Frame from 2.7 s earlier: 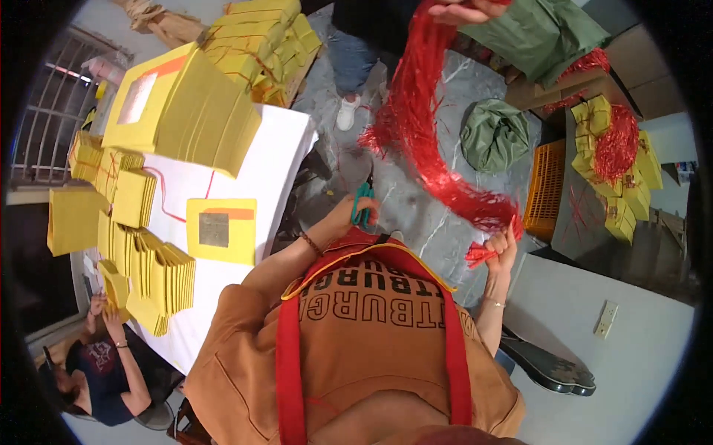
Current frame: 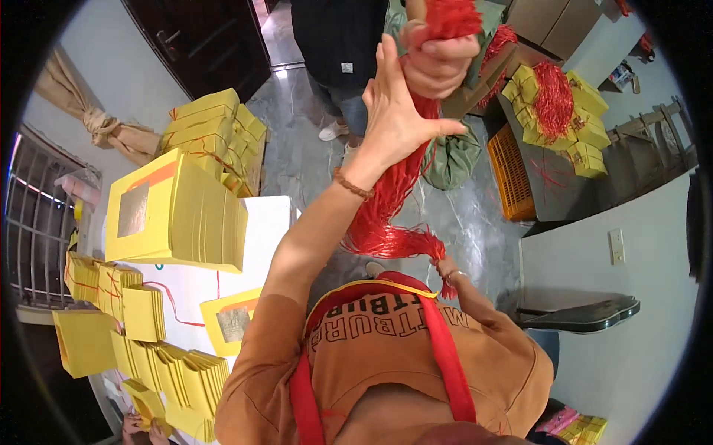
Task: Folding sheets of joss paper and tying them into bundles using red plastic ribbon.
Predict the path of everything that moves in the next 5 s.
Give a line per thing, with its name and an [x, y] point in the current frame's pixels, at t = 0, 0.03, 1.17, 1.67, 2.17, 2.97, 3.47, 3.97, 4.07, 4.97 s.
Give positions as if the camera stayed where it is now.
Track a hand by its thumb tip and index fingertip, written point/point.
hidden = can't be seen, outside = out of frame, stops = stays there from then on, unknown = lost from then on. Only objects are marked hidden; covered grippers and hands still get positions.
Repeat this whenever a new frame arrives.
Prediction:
bunch of red plastic ribbons: [379, 211] [380, 210] hidden [306, 171] [238, 364] [245, 440] [231, 435] [217, 436] outside outside
right hand: [430, 259]/[434, 262] [433, 260]/[436, 263] [421, 148]/[427, 130] [333, 108]/[251, 147] [226, 385]/[234, 384] [215, 444]/outside [212, 442]/[214, 442] [188, 440]/[195, 437] outside outside

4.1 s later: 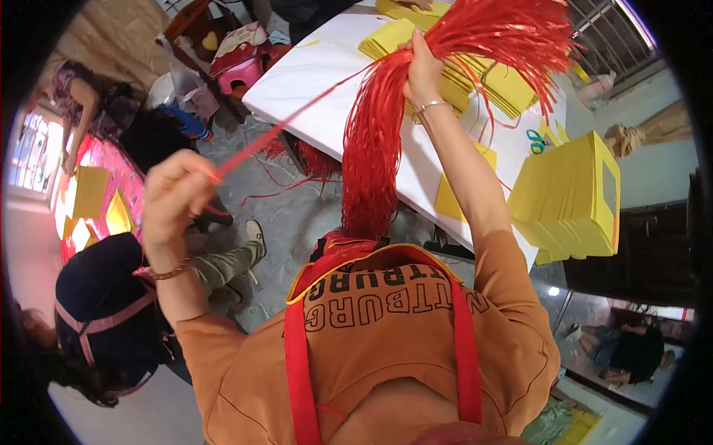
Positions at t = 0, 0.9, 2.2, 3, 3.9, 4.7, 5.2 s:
bunch of red plastic ribbons: [399, 65] [418, 120] [396, 129] [417, 128] [415, 118] [405, 115] [407, 118]
single red ribbon strand: [287, 120] [329, 78] [334, 109] [419, 113] [385, 94] [396, 98] [402, 105]
left hand: [212, 181]/[225, 183] [307, 23]/[316, 10] [315, 150]/[324, 131] [401, 124]/[413, 114] [368, 99]/[381, 90] [392, 99]/[396, 94] [396, 105]/[402, 95]
right hand: [417, 32]/[413, 39] [441, 53]/[429, 76] [396, 64]/[395, 76] [416, 74]/[414, 95] [410, 81]/[401, 84] [403, 85]/[388, 89] [404, 92]/[390, 91]

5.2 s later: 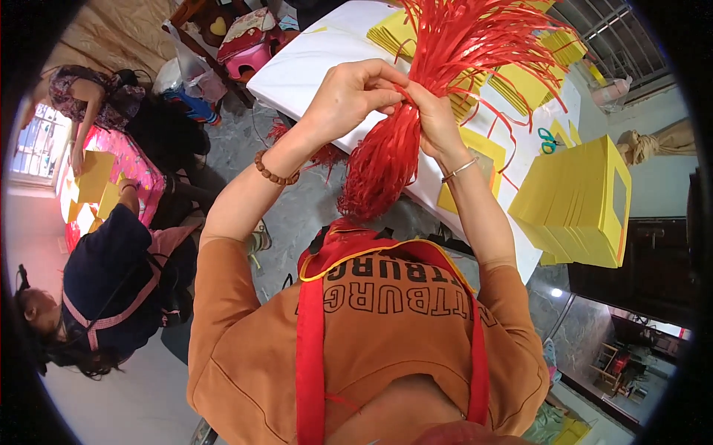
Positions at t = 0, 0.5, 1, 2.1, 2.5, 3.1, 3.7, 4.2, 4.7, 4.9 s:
bunch of red plastic ribbons: [410, 109] [415, 114] [408, 114] [396, 131] [408, 128] [407, 130] [407, 123] [422, 132] [425, 135] [428, 135]
single red ribbon strand: [404, 95] [407, 97] [401, 101] [388, 112] [400, 112] [400, 105] [372, 80] [366, 96] [361, 84] [367, 88]
left hand: [398, 94]/[405, 85] [403, 98]/[408, 87] [392, 105]/[395, 92] [381, 106]/[379, 100] [382, 123]/[384, 118] [387, 99]/[388, 94] [334, 32]/[356, 33] [283, 16]/[305, 17] [264, 20]/outside [256, 24]/outside
right hand: [407, 82]/[393, 80] [413, 86]/[401, 86] [404, 87]/[390, 88] [393, 94]/[384, 99] [410, 90]/[409, 95] [407, 94]/[401, 98] [425, 90]/[407, 90] [444, 97]/[423, 97] [446, 98]/[426, 102] [450, 101]/[431, 104]

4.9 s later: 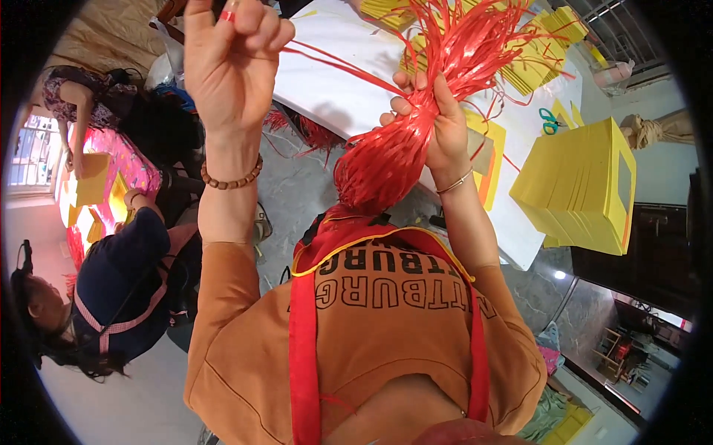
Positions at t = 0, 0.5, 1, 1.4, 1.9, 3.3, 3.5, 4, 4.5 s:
bunch of red plastic ribbons: [421, 113] [418, 123] [420, 110] [405, 128] [402, 131] [419, 175] [417, 175] [493, 218] [452, 335]
single red ribbon strand: [348, 67] [338, 62] [338, 61] [314, 75] [311, 96] [336, 115] [343, 102] [431, 178] [518, 275]
left hand: [222, 12]/outside outside [213, 3]/outside [207, 9]/outside [217, 57]/[204, 30] [219, 71]/[218, 65] [234, 63]/[238, 55] [432, 259]/[473, 176] [404, 353]/[475, 302]
right hand: [443, 77]/[422, 81] [437, 94]/[416, 103] [436, 82]/[416, 88] [415, 100]/[369, 103] [400, 107]/[369, 110] [434, 117]/[421, 130] [435, 114]/[426, 128] [558, 194]/[539, 181] [514, 366]/[497, 359]

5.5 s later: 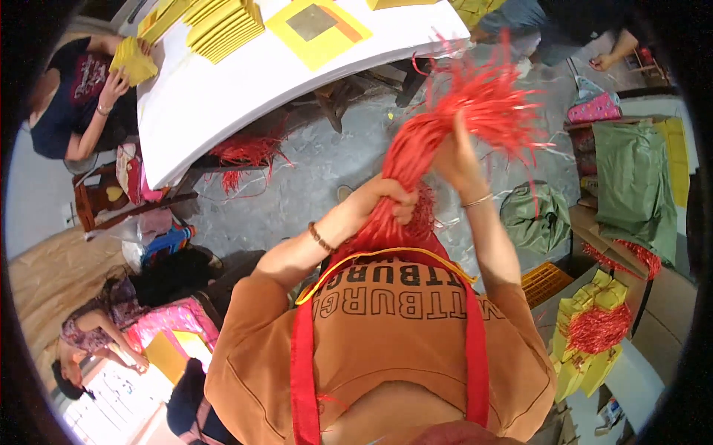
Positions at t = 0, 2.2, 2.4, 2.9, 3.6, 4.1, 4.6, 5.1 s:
bunch of red plastic ribbons: [414, 145] [384, 77] [381, 87] [381, 87] [381, 87] [381, 87] hidden hidden
left hand: [404, 196]/[429, 176] [311, 78]/[317, 75] [318, 85]/[323, 82] [361, 128]/[362, 121] [298, 67]/[295, 59] [326, 69]/[310, 50] [320, 60]/[322, 40] [309, 48]/[310, 49]
right hand: [464, 119]/[439, 125] [402, 169]/[406, 162] [401, 173]/[405, 169] [399, 150]/[402, 143] [368, 34]/[370, 27] [349, 23]/[360, 13] [349, 28]/[355, 28] [342, 33]/[342, 13]

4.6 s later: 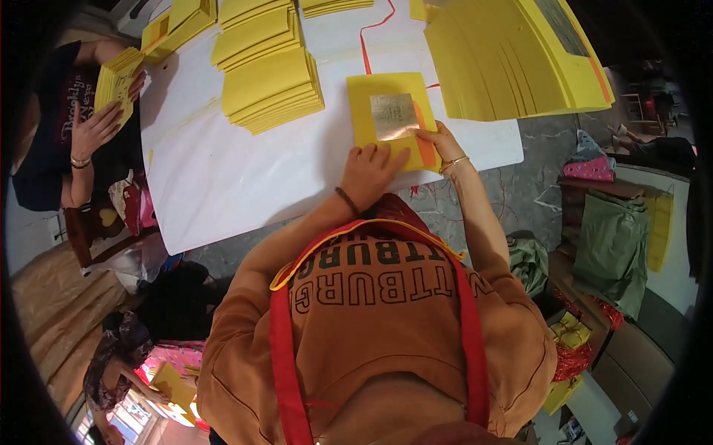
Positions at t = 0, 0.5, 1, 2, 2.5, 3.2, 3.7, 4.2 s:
yellow joss paper sheets with silver foil square: [392, 119] [390, 121] [397, 127] [380, 145] [377, 138] stops
left hand: [390, 172]/[398, 151] [382, 155]/[377, 147] [380, 179]/[389, 148] [358, 181]/[362, 163] [354, 164]/[353, 158] [349, 145]/[340, 144] [347, 145]/[342, 147] [355, 165]/[353, 160]
right hand: [420, 128]/[421, 122] [416, 140]/[418, 111] [424, 149]/[424, 139] [423, 174]/[412, 160] [415, 165]/[416, 159] [404, 135]/[411, 134] [408, 147]/[409, 153] [413, 150]/[412, 149]

